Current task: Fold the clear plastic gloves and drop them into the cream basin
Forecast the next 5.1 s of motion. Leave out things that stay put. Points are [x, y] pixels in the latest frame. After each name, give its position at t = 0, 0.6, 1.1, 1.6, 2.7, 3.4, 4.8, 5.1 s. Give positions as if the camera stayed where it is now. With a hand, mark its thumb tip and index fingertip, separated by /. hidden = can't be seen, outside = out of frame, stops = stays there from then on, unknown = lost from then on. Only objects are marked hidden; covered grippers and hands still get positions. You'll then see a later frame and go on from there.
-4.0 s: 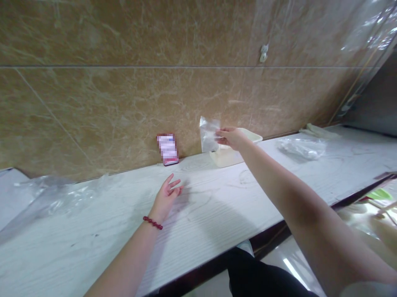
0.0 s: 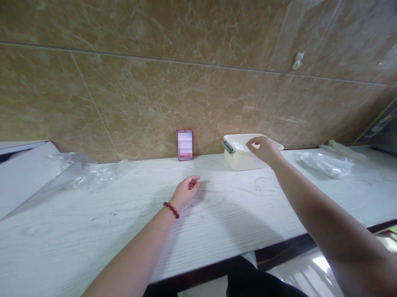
clear plastic glove: [109, 172] [109, 172] [109, 172] [102, 173] [133, 176] [180, 191] [184, 191] [185, 200]
left hand: [198, 185]/[198, 179] [197, 185]/[200, 180] [183, 180]/[183, 172] [129, 174]/[126, 171] [145, 171]/[146, 173] [185, 173]/[185, 177] [167, 184]/[167, 177] [171, 183]/[175, 182]
right hand: [249, 144]/[248, 145] [203, 173]/[201, 175] [201, 180]/[199, 180] [200, 181]/[197, 182] [199, 180]/[197, 181] [195, 179]/[195, 168] [211, 165]/[211, 167] [207, 171]/[205, 172]

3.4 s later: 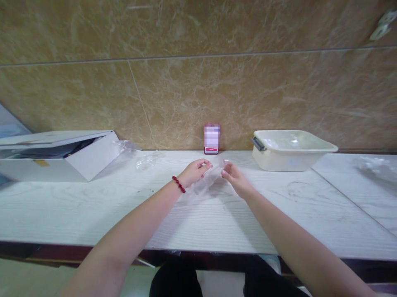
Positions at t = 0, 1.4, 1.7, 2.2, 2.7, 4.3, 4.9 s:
clear plastic glove: [206, 181] [210, 182] [210, 191] [209, 189] [208, 190] [212, 138] [210, 129]
left hand: [212, 164]/[212, 168] [195, 172]/[196, 167] [199, 172]/[202, 172] [207, 175]/[207, 160] [201, 169]/[206, 159] [201, 140]/[206, 126] [199, 130]/[191, 109]
right hand: [221, 171]/[221, 162] [239, 160]/[239, 162] [234, 165]/[232, 166] [227, 174]/[224, 177] [227, 162]/[228, 165] [230, 127]/[232, 126] [233, 122]/[232, 120]

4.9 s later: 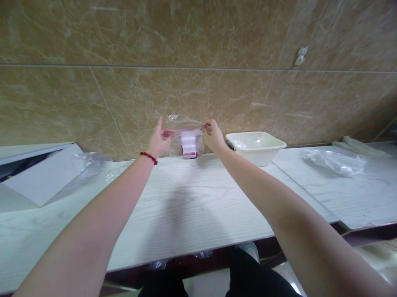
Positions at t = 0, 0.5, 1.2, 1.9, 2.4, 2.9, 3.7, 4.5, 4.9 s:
clear plastic glove: [185, 135] [188, 165] [192, 176] [195, 180] [197, 181] [197, 182] [198, 186] stops
left hand: [174, 137]/[164, 117] [177, 176]/[177, 175] [195, 192]/[195, 192] [201, 199]/[204, 196] [201, 203]/[205, 198] [209, 209]/[200, 211] [200, 198]/[195, 184] [196, 198]/[188, 181] [187, 214]/[185, 185]
right hand: [204, 128]/[203, 126] [202, 171]/[201, 168] [205, 182]/[203, 178] [209, 176]/[207, 173] [215, 176]/[211, 177] [223, 174]/[214, 171] [207, 187]/[205, 176] [215, 176]/[218, 167] [217, 175]/[222, 167]

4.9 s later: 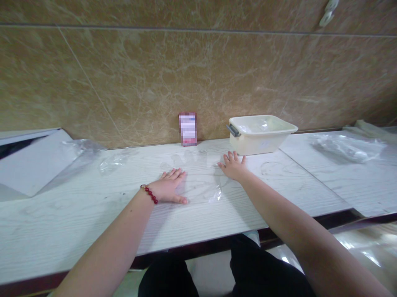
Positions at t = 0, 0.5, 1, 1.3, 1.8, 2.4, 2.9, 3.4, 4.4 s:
clear plastic glove: [198, 176] [194, 176] [194, 176] [192, 176] [186, 176] [186, 175] [187, 175] [190, 174] [190, 175]
right hand: [219, 162]/[224, 154] [199, 170]/[197, 160] [187, 160]/[188, 152] [182, 159]/[186, 151] [185, 165]/[190, 158] [179, 185]/[178, 176] [176, 186]/[175, 179] [178, 181]/[176, 178] [178, 184]/[172, 171]

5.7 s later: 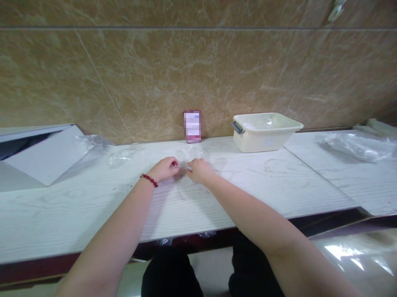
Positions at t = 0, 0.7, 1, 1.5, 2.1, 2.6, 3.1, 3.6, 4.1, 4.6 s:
clear plastic glove: [194, 170] [194, 170] [194, 170] [195, 170] [198, 170] [200, 169] [204, 165] stops
left hand: [179, 168]/[179, 166] [180, 169]/[181, 163] [180, 169]/[181, 163] [180, 171]/[179, 162] [180, 171]/[178, 160] [181, 167]/[178, 159] [200, 176]/[199, 165] [221, 185]/[217, 171] [203, 159]/[204, 153] [203, 156]/[205, 155]
right hand: [187, 170]/[188, 167] [187, 168]/[187, 164] [181, 171]/[182, 163] [185, 168]/[187, 161] [223, 157]/[225, 154] [225, 159]/[226, 158] unknown

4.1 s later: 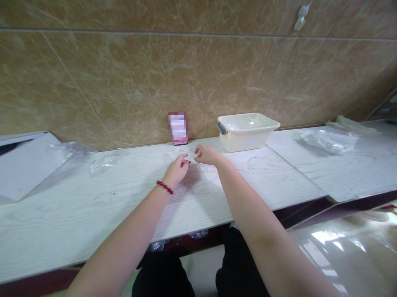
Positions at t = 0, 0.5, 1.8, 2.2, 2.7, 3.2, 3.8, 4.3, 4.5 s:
clear plastic glove: [189, 166] [188, 166] [189, 168] [189, 168] [189, 169] [188, 169] [186, 172] stops
left hand: [188, 162]/[189, 155] [188, 158]/[191, 157] [185, 166]/[189, 164] [185, 166]/[189, 163] [188, 174]/[195, 170] [189, 174]/[191, 170] [189, 176]/[187, 168] [177, 176]/[175, 167] [169, 200]/[173, 189]
right hand: [197, 160]/[195, 154] [195, 165]/[192, 157] [203, 174]/[197, 166] [204, 175]/[198, 167] [205, 176]/[198, 166] [206, 177]/[199, 168] [206, 177]/[199, 167] [206, 173]/[203, 164] [211, 175]/[207, 171]

